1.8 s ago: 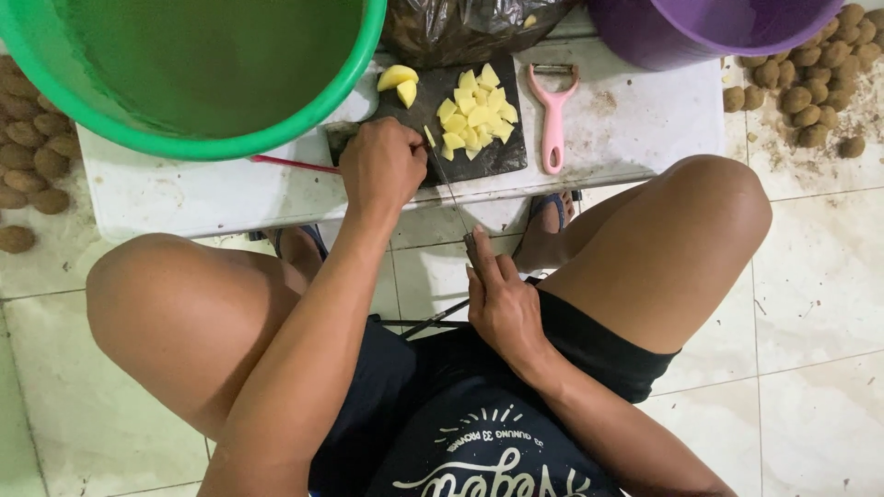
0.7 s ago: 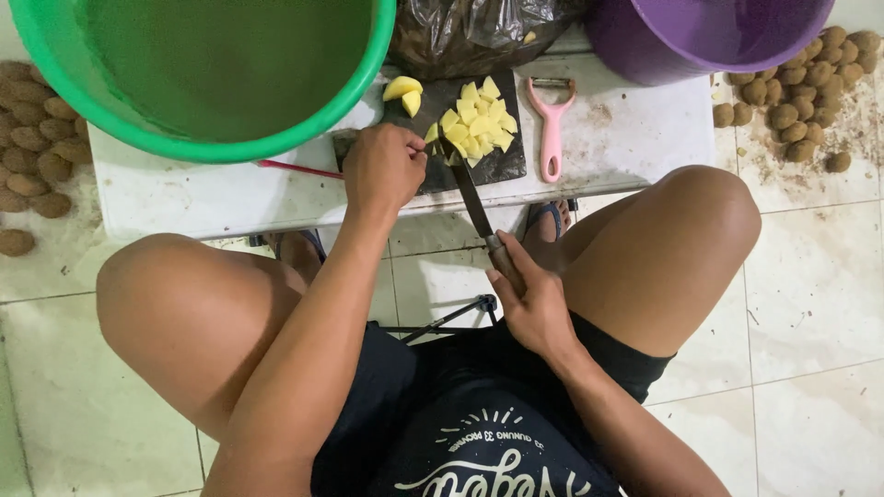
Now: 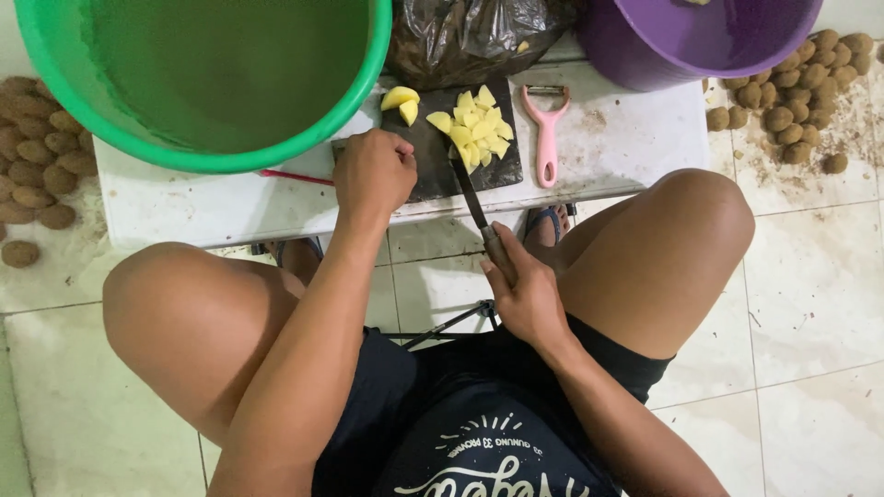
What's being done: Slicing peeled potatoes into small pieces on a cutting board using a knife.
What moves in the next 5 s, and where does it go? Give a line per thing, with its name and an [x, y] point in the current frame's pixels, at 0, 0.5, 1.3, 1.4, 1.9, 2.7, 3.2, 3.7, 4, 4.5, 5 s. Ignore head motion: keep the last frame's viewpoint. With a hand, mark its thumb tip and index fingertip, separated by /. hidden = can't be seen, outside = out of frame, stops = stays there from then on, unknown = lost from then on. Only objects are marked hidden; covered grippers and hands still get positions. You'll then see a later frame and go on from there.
kitchen knife: [478, 214] [519, 188] [522, 183] [523, 182] [509, 183] [474, 203] [460, 209] [456, 207] [455, 204] [451, 200] [468, 215]
peeled potato wedge: [409, 112] [409, 112] [409, 112] [409, 112] [409, 112] [416, 149] [425, 149] stops
left hand: [402, 159]/[407, 154] [458, 167]/[484, 141] [452, 152]/[464, 136] [450, 152]/[460, 148] [417, 140]/[404, 109] [406, 141]/[411, 130] [424, 148]/[429, 148] [426, 146]/[422, 153] [425, 151]/[426, 152] stops
right hand: [484, 263]/[494, 218] [519, 242]/[531, 204] [542, 242]/[544, 206] [540, 241]/[545, 202] [520, 246]/[530, 205] [487, 260]/[495, 218] [469, 263]/[481, 221] [463, 263]/[476, 220] [466, 263]/[476, 223] [457, 253]/[469, 214] [479, 269]/[490, 228]

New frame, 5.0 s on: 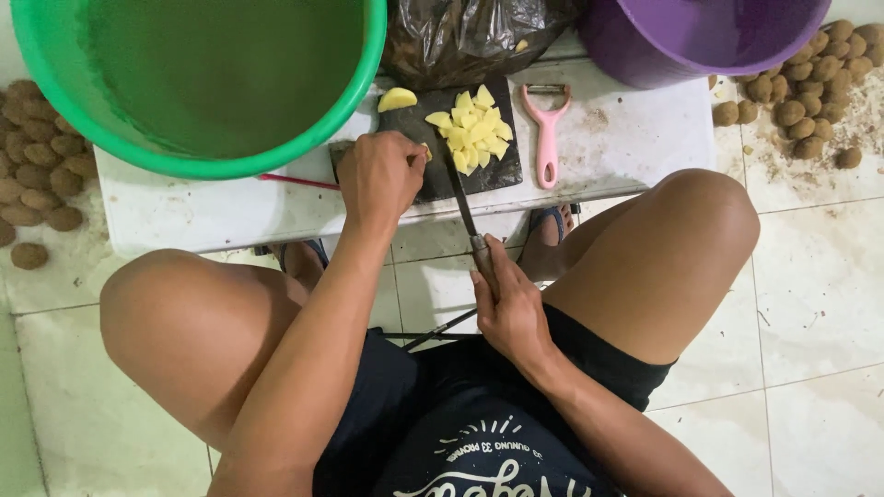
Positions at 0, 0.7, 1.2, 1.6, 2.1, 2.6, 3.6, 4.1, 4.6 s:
kitchen knife: [467, 218] [452, 214] [450, 206] [470, 225] [456, 219] [452, 218] [470, 235] [471, 222] [457, 219]
right hand: [478, 272]/[489, 231] [464, 275]/[472, 234] [458, 262]/[468, 222] [484, 284]/[494, 240] [469, 277]/[478, 236] [459, 277]/[470, 239] [482, 288]/[493, 245] [481, 277]/[492, 235] [472, 278]/[482, 237]

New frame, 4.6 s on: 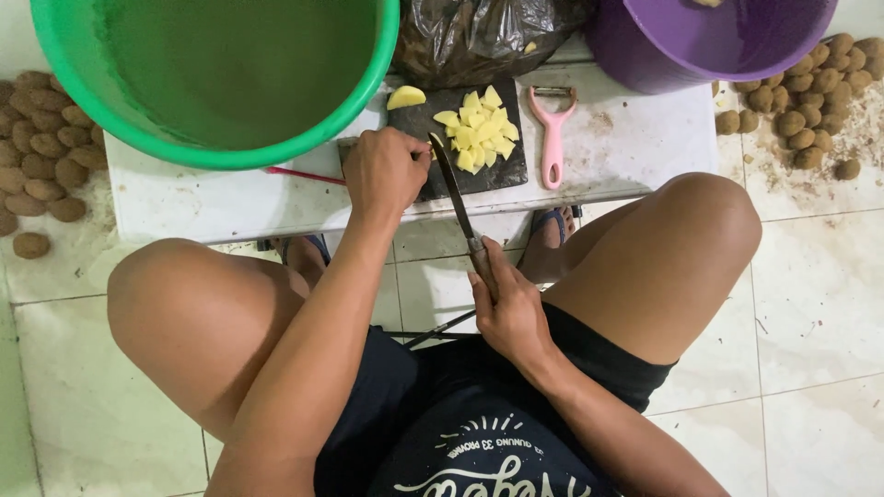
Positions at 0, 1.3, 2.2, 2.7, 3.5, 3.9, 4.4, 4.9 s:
kitchen knife: [463, 217] [480, 233] [456, 218] [468, 229] [461, 224] [455, 217] [464, 228] [483, 226]
left hand: [420, 151]/[425, 145] [418, 155]/[424, 148] [416, 154]/[423, 149] [415, 156]/[423, 150] [414, 154]/[422, 149] [416, 151]/[424, 145] [419, 158]/[425, 150] [413, 156]/[417, 165]
right hand: [476, 276]/[487, 235] [492, 293]/[506, 252] [464, 272]/[475, 232] [478, 282]/[490, 241] [471, 282]/[486, 241] [463, 272]/[473, 231] [472, 280]/[484, 237] [494, 283]/[507, 246]

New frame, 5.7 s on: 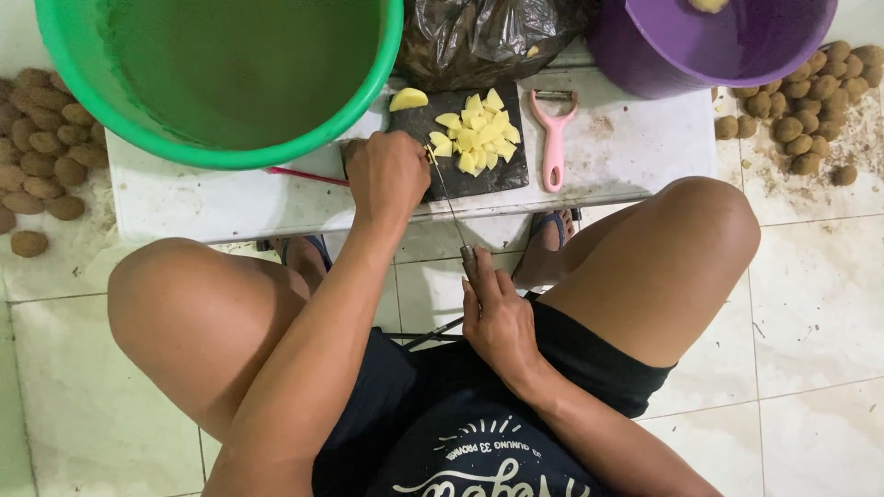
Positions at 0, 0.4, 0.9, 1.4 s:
left hand: [419, 161]/[419, 162] [422, 151]/[414, 166] [416, 152]/[415, 179] [419, 156]/[425, 159]

